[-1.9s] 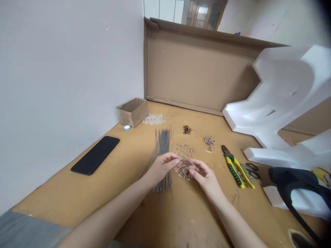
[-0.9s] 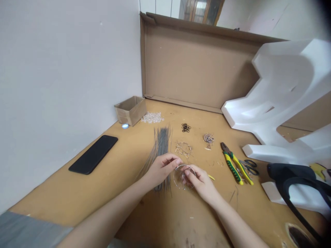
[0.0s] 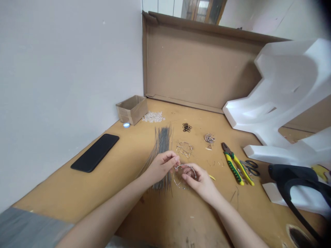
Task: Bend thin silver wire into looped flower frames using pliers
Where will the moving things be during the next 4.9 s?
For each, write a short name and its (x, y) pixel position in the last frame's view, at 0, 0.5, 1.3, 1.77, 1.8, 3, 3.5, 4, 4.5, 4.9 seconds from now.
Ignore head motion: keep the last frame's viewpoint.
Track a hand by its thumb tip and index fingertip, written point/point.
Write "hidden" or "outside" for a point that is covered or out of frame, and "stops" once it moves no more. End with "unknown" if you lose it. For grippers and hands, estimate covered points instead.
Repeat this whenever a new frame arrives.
silver wire looped flower frame: (185, 174) (184, 164) (185, 168) (182, 172) (182, 172) (185, 175) (184, 167) (189, 166) (188, 168) (187, 165)
left hand: (180, 157)/(179, 164) (178, 156)/(181, 159) (179, 159)/(182, 162) (181, 158)/(181, 162) (181, 158)/(181, 162) (179, 156)/(179, 162) (177, 152)/(177, 157) (181, 165)/(185, 164) (182, 166)/(189, 163) (179, 162)/(182, 159)
right hand: (183, 175)/(182, 170) (191, 168)/(188, 157) (192, 166)/(191, 166) (187, 168)/(188, 169) (187, 168)/(189, 170) (189, 169)/(188, 166) (190, 169)/(188, 162) (191, 166)/(191, 158) (190, 167)/(188, 160) (191, 168)/(191, 157)

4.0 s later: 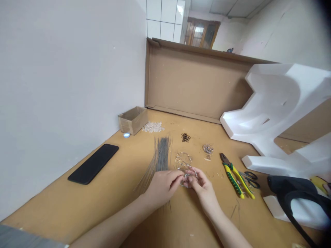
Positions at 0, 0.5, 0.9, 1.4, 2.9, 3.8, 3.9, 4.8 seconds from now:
silver wire looped flower frame: (188, 177) (187, 180) (186, 176) (187, 172) (183, 184) (182, 185) (182, 185) (180, 181)
left hand: (181, 177)/(184, 175) (182, 178)/(188, 174) (178, 173)/(181, 170) (175, 172)/(180, 172) (179, 170)/(178, 177) (179, 172)/(179, 179) (178, 171)/(178, 179) (176, 167)/(179, 172)
right hand: (190, 177)/(190, 169) (189, 178)/(187, 171) (190, 180)/(190, 168) (195, 175)/(192, 165) (188, 179)/(185, 177) (184, 181)/(180, 181) (184, 181)/(181, 180) (184, 182)/(183, 179)

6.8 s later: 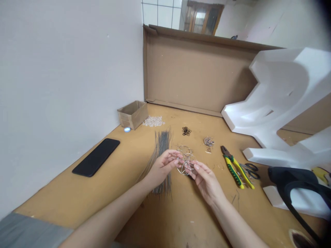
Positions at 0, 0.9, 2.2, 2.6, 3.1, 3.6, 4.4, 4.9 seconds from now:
left hand: (179, 160)/(180, 155) (179, 162)/(181, 155) (182, 166)/(183, 163) (182, 170)/(182, 170) (178, 163)/(179, 163) (178, 162)/(178, 162) (181, 162)/(180, 162) (179, 162)/(180, 160)
right hand: (196, 165)/(194, 162) (197, 164)/(193, 165) (195, 165)/(192, 168) (199, 164)/(199, 168) (195, 163)/(195, 166) (197, 163)/(196, 163) (189, 169)/(186, 164) (200, 160)/(196, 161)

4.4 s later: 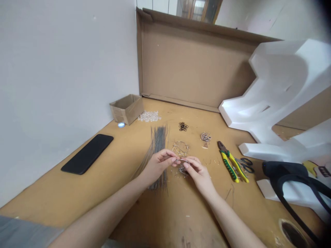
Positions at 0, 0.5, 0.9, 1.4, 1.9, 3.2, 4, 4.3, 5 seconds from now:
silver wire looped flower frame: (182, 165) (187, 161) (187, 161) (182, 162) (179, 171) (178, 174) (174, 183) (174, 185) (179, 173)
left hand: (177, 159)/(177, 159) (175, 159)/(176, 156) (180, 164)/(178, 163) (174, 157)/(171, 150) (179, 165)/(179, 157) (177, 162)/(176, 163) (172, 161)/(174, 160) (172, 166)/(174, 166) (178, 168)/(177, 174)
right hand: (185, 165)/(182, 161) (197, 156)/(193, 157) (196, 160)/(193, 158) (189, 165)/(190, 158) (186, 166)/(186, 158) (182, 168)/(183, 171) (176, 183)/(175, 178) (183, 186)/(176, 177) (187, 175)/(183, 170)

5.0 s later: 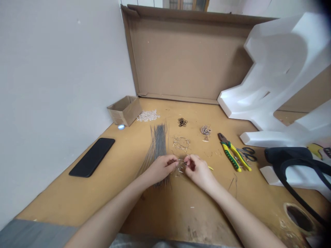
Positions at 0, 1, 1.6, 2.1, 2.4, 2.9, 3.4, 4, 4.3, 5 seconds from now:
silver wire looped flower frame: (180, 167) (177, 168) (176, 170) (175, 167) (175, 168) (175, 171) (177, 168) (180, 170) (180, 171) (179, 174)
left hand: (179, 163)/(178, 168) (179, 160)/(177, 166) (179, 161)/(177, 168) (176, 157)/(174, 163) (177, 159)/(175, 165) (178, 161)/(177, 166) (178, 158)/(179, 162) (179, 162)/(183, 164) (179, 163)/(183, 165) (178, 162)/(180, 166)
right hand: (188, 168)/(184, 164) (187, 162)/(185, 162) (182, 166)/(183, 168) (185, 163)/(187, 167) (184, 163)/(185, 167) (181, 166)/(185, 171) (183, 162)/(184, 164) (183, 167)/(182, 165) stops

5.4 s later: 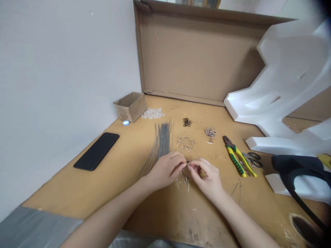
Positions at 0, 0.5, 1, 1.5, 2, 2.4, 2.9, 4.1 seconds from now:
silver wire looped flower frame: (184, 176) (183, 176) (184, 176) (184, 172) (185, 167) (187, 167) (191, 169) (187, 166)
left hand: (184, 164)/(186, 167) (184, 164)/(185, 166) (184, 164)/(186, 168) (184, 163)/(186, 166) (180, 154)/(180, 155) (182, 156)/(182, 153) (189, 170)/(186, 159) (180, 152)/(179, 154)
right hand: (191, 167)/(188, 168) (190, 165)/(189, 167) (190, 166)/(190, 169) (192, 165)/(190, 165) (188, 164)/(186, 163) (190, 163)/(184, 166) (193, 160)/(187, 164) (193, 159)/(187, 161)

